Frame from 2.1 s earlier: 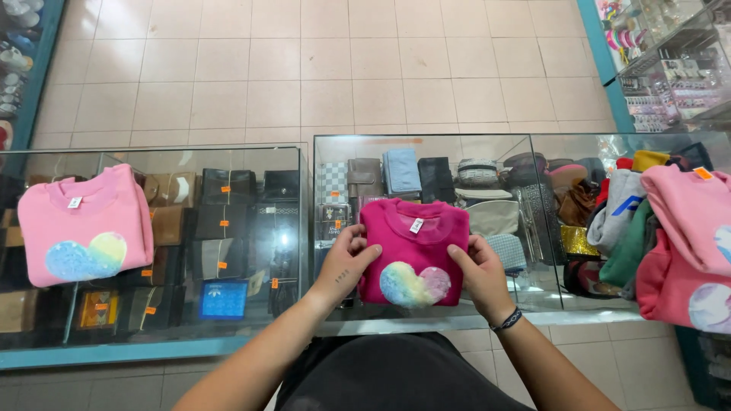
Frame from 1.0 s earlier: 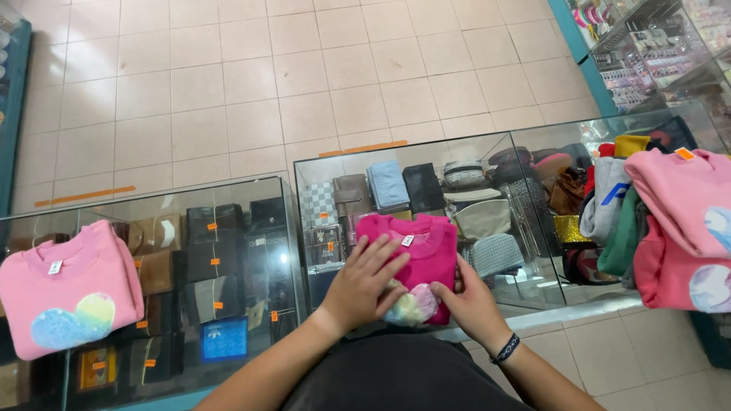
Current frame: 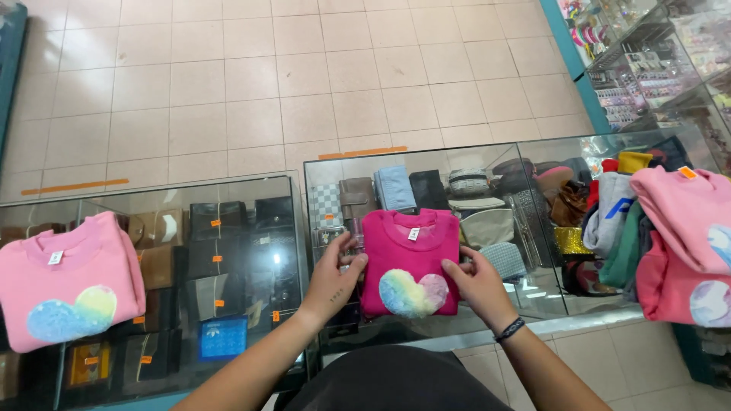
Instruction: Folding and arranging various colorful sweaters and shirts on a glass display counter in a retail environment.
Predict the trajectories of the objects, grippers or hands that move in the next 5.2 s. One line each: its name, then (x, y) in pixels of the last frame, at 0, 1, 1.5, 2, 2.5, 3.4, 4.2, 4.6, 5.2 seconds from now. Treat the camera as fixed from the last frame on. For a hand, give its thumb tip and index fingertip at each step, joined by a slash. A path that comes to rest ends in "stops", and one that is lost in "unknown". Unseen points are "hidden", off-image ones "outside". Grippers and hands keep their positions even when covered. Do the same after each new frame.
magenta sweater with heart: (410, 264) (263, 264) (161, 257) (153, 252) (141, 278) stops
light pink sweater with heart and white label: (71, 282) (57, 280) outside hidden hidden hidden (12, 310) stops
light pink sweater with heart and orange tag: (688, 217) (688, 217) (688, 217) (688, 217) (714, 211) (520, 199) (514, 270) (485, 270) (492, 271)
left hand: (367, 256)/(347, 232) (151, 275)/(90, 251) (91, 283)/(47, 266) (200, 270)/(174, 244) (286, 275)/(265, 244) (525, 212)/(511, 217) (514, 309)/(493, 278) (465, 291)/(452, 278) (465, 299)/(462, 276)
right hand: (440, 264)/(459, 249) (298, 305)/(303, 249) (236, 302)/(235, 252) (335, 299)/(330, 278) outside (574, 262)/(591, 242) (532, 281)/(529, 252) (495, 263)/(499, 227) (509, 254)/(509, 264)

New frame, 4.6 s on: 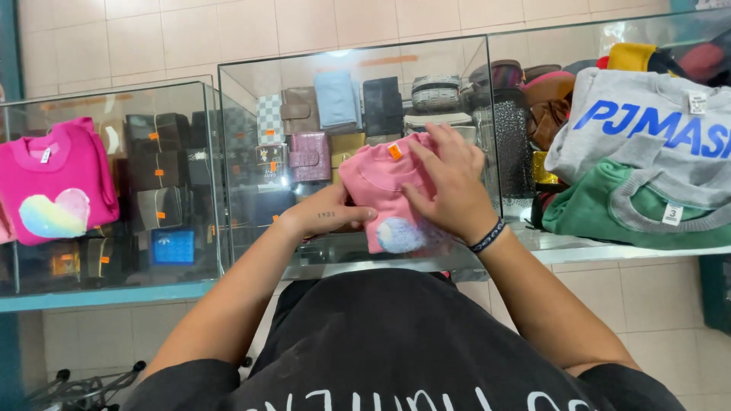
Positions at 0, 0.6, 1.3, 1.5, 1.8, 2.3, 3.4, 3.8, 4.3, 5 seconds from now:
magenta sweater with heart: (57, 183) (57, 183) (57, 183) (57, 183) (57, 183) (65, 172) (54, 158) (43, 160) (49, 155) (60, 157)
light pink sweater with heart and orange tag: (394, 194) (393, 194) (352, 209) (289, 195) (230, 194) (139, 166) (112, 151) (107, 144) stops
left hand: (373, 215)/(371, 201) (369, 224)/(377, 199) (335, 210)/(344, 180) (266, 199)/(269, 169) (217, 221)/(214, 192) (49, 206)/(19, 183) (96, 184)/(54, 150) (80, 172)/(76, 169) (93, 163)/(69, 160) (82, 137)/(92, 150)
right hand: (404, 186)/(409, 142) (415, 175)/(409, 188) (376, 204)/(384, 171) (334, 185)/(344, 138) (278, 189)/(300, 165) (195, 174)/(205, 149) (176, 174)/(200, 138) (207, 199)/(204, 178) (214, 211)/(212, 201) (213, 208)/(214, 206)

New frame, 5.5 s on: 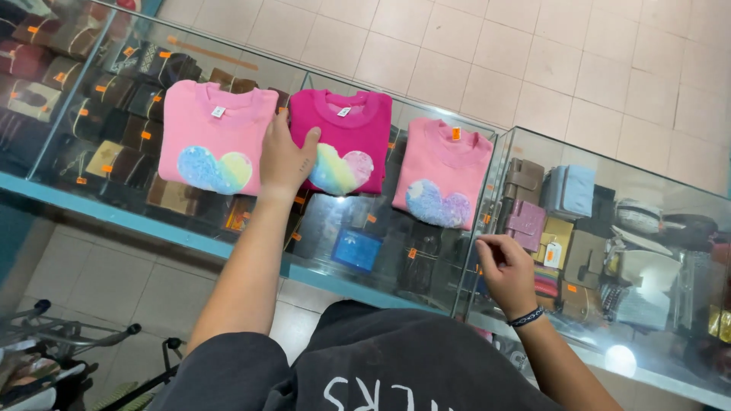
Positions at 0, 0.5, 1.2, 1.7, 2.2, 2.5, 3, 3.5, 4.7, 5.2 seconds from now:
magenta sweater with heart: (340, 142) (342, 141) (343, 156) (353, 158) (349, 158) (347, 149) (360, 142) (362, 171) stops
light pink sweater with heart and orange tag: (442, 172) (442, 172) (442, 172) (442, 172) (442, 172) (442, 172) (450, 173) (460, 207) stops
gray sweater with letter B: hidden hidden hidden hidden hidden hidden hidden outside (508, 352) (527, 371)
left hand: (320, 131)/(287, 111) (308, 155)/(299, 165) (313, 126)/(310, 134) (320, 129)/(300, 130) (360, 160)/(330, 119) (363, 149)/(333, 108) (386, 153)/(362, 104) (580, 352)/(594, 328) unknown
right hand: (479, 242)/(476, 240) (367, 171)/(384, 164) (358, 145)/(372, 152) (368, 152)/(378, 143) (378, 154)/(394, 117) (429, 143)/(444, 102) (426, 240)/(452, 176) (516, 394)/(523, 379) (495, 339)/(493, 352) (490, 349)/(490, 352)

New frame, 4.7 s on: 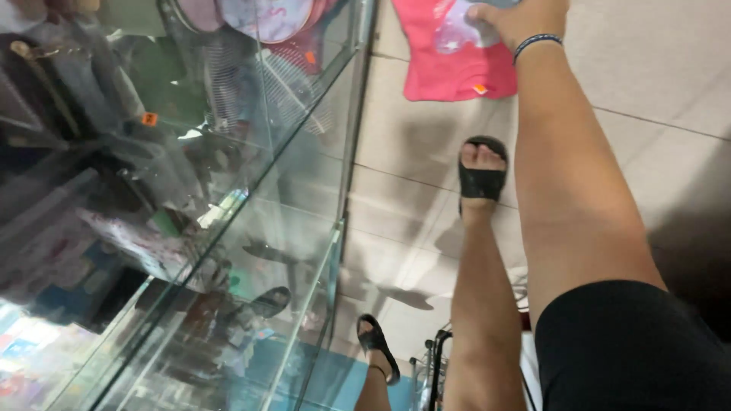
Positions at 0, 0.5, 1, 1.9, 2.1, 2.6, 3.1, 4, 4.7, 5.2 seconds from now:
coral sweater with moon patch: (455, 51) (448, 81) hidden outside outside outside outside outside outside outside
gray sweater with letter B: (498, 9) (546, 10) outside hidden hidden hidden hidden hidden hidden hidden
right hand: (467, 12)/outside (464, 103)/(480, 84) outside unknown

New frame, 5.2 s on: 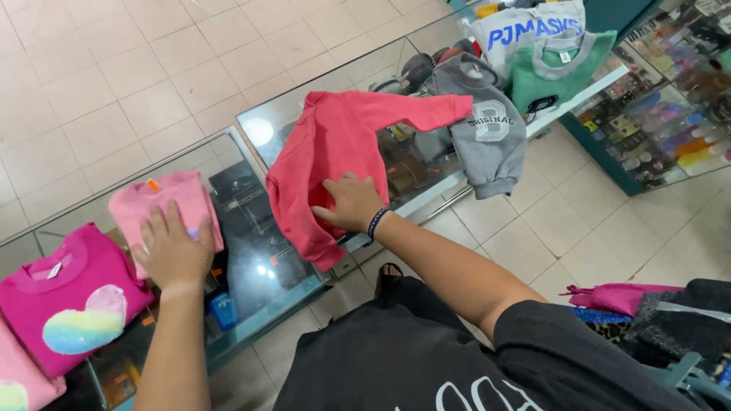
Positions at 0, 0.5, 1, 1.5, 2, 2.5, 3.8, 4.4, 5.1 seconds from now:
coral sweater with moon patch: (329, 166) (337, 162) (347, 151) (331, 161) (326, 132) (324, 139) (364, 153) (352, 152) (362, 158)
left hand: (206, 219)/(171, 201) (361, 267)/(326, 215) (298, 230)/(301, 242) (172, 237)/(174, 239) (261, 292)/(274, 247) (236, 187)/(243, 177) (336, 198)/(327, 190) (351, 205)/(333, 180) (318, 197)/(321, 190)
right hand: (313, 209)/(325, 188) (343, 209)/(339, 194) (355, 196)/(351, 170) (376, 184)/(364, 175) (387, 210)/(369, 174) (410, 174)/(401, 176) (333, 168)/(341, 135) (406, 113)/(401, 99) (430, 155)/(422, 139)

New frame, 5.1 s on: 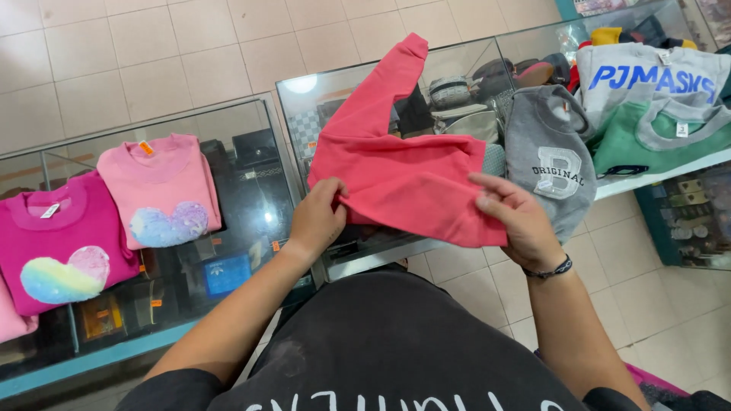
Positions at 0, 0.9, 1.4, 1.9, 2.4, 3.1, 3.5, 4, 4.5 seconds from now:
coral sweater with moon patch: (402, 177) (395, 174) (387, 168) (360, 175) (360, 198) (374, 214) (374, 226) (378, 220) (382, 224)
left hand: (342, 204)/(347, 197) (338, 223)/(343, 220) (337, 202)/(320, 205) (349, 205)/(347, 199) (325, 124)/(305, 102) (305, 209)/(310, 226) (315, 221)/(318, 232) (333, 219)/(338, 192) (319, 187)/(314, 159)
right hand: (480, 201)/(476, 176) (470, 195)/(467, 161) (452, 212)/(459, 167) (421, 186)/(428, 173) (437, 181)/(428, 176) (434, 194)/(431, 186) (323, 187)/(325, 143) (406, 187)/(400, 169) (443, 207)/(448, 202)

